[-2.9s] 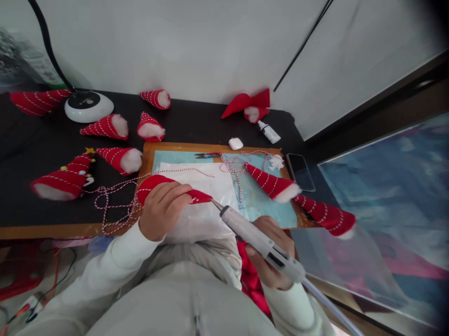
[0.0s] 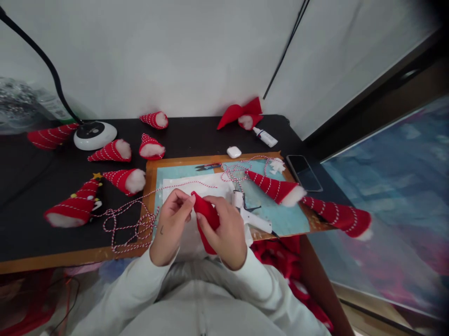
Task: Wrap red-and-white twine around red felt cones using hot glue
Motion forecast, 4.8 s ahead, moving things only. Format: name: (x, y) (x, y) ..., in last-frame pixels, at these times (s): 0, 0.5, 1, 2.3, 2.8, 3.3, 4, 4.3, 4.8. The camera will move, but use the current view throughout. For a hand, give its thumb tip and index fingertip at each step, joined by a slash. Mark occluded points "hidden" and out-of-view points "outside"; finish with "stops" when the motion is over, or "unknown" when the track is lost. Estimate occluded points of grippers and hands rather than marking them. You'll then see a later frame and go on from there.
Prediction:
red felt cone: (207, 219) (207, 217) (206, 216) (215, 217) (215, 224) (216, 241) (210, 245) (210, 244) (213, 248)
red-and-white twine: (135, 222) (134, 223) (134, 223) (131, 221) (130, 228) (129, 235) (121, 247) (123, 247) (140, 220)
left hand: (194, 194)/(188, 206) (196, 195)/(193, 192) (194, 197)/(189, 192) (187, 203)/(183, 208) unknown
right hand: (200, 212)/(201, 200) (201, 214)/(201, 201) (200, 217)/(196, 205) (214, 226)/(220, 208) (215, 228)/(221, 210) (226, 235)/(213, 226) (219, 237)/(206, 232) (218, 235)/(206, 230) unknown

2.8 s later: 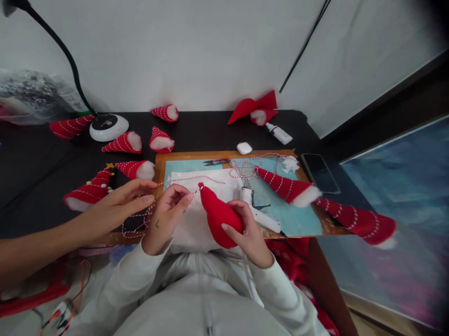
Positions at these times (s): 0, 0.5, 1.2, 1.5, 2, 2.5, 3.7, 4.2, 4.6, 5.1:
red felt cone: (221, 218) (221, 235) (216, 238) (215, 237) (218, 241) (221, 246) hidden hidden hidden (214, 222)
red-and-white twine: (139, 215) (139, 221) (131, 232) (132, 232) (149, 208) (137, 213) stops
right hand: (221, 222)/(228, 205) (232, 230)/(220, 220) (225, 231)/(212, 225) (225, 229)/(212, 223) unknown

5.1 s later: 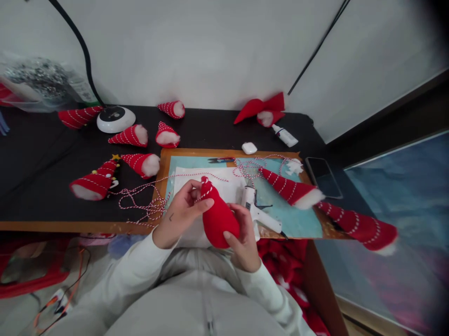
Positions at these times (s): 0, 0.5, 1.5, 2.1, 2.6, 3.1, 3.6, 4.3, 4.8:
red felt cone: (218, 217) (222, 213) (228, 206) (221, 208) (225, 217) (223, 213) (225, 209) (224, 215) (224, 206)
left hand: (213, 199)/(204, 193) (218, 205)/(217, 199) (204, 192)/(199, 201) (215, 197)/(206, 190) (217, 198)/(204, 194) (219, 198)/(213, 194) (217, 199)/(216, 194) (217, 200)/(214, 202) (216, 198)/(210, 195)

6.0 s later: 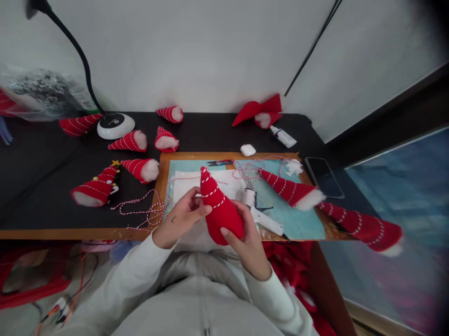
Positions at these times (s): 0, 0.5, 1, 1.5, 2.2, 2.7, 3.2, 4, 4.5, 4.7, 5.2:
red felt cone: (220, 210) (221, 215) (221, 203) (217, 207) (217, 198) (222, 194) (216, 196) (207, 197) (218, 197) (219, 198) (212, 195)
left hand: (213, 205)/(210, 197) (216, 214)/(219, 207) (217, 210)/(213, 196) (211, 211)/(215, 208) (212, 205)/(205, 198) (203, 207)/(198, 212) (207, 210)/(199, 217) (212, 207)/(204, 195) (205, 204)/(199, 208) (207, 205)/(201, 202) (208, 202)/(199, 199)
right hand: (221, 226)/(228, 202) (239, 218)/(229, 203) (218, 220)/(227, 199) (231, 214)/(221, 205) (218, 214)/(224, 197) (219, 210)/(234, 193) (221, 210)/(226, 197) (207, 222)/(220, 195) (226, 207)/(221, 197) (231, 206)/(215, 200) (224, 212)/(219, 200)

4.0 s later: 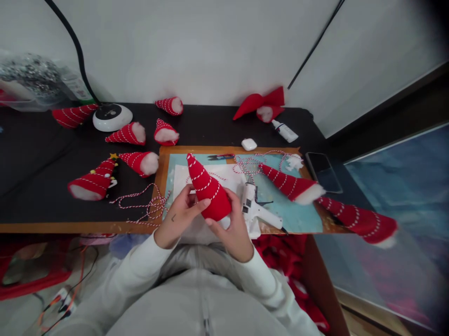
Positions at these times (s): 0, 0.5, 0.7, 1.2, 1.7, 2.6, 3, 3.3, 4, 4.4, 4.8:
red felt cone: (208, 191) (219, 191) (220, 192) (213, 189) (221, 190) (227, 193) (229, 197) (229, 200) (230, 202) (234, 207) (230, 198)
left hand: (214, 202)/(205, 189) (207, 199)/(200, 202) (209, 199)/(202, 196) (209, 197)/(199, 193) (205, 196)/(202, 192) (210, 199)/(210, 194) (210, 199)/(208, 192) (216, 204)/(214, 197) (203, 194)/(203, 186) (206, 200)/(208, 185) (207, 200)/(202, 190)
right hand: (209, 217)/(222, 189) (228, 201)/(222, 192) (232, 200)/(216, 194) (226, 206)/(220, 195) (226, 206)/(219, 195) (216, 207)/(216, 197) (220, 217)/(222, 195) (220, 207)/(221, 194) (220, 211)/(233, 194) (224, 213)/(235, 201) (233, 207)/(237, 190)

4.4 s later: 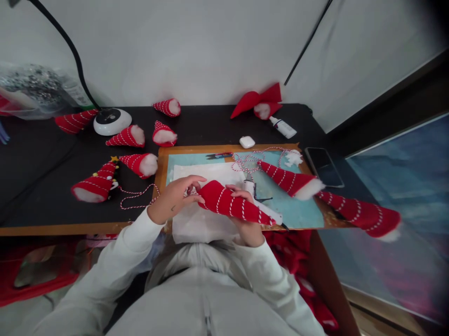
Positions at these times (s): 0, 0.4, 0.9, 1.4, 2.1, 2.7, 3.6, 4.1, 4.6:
red felt cone: (232, 203) (227, 195) (225, 194) (213, 199) (203, 222) (184, 204) (185, 191) (182, 191) (179, 190)
left hand: (204, 198)/(206, 183) (205, 198)/(200, 188) (203, 206)/(194, 197) (185, 204)/(181, 199) (185, 227)/(177, 206) (176, 216)/(173, 210) (173, 213)/(171, 216) (174, 208)/(172, 212) (171, 209)/(170, 212)
right hand: (222, 210)/(233, 198) (231, 204)/(235, 187) (222, 203)/(231, 178) (209, 208)/(223, 188) (203, 237)/(208, 203) (193, 207)/(194, 200) (186, 206)/(181, 207) (186, 203)/(177, 187) (181, 208)/(167, 195)

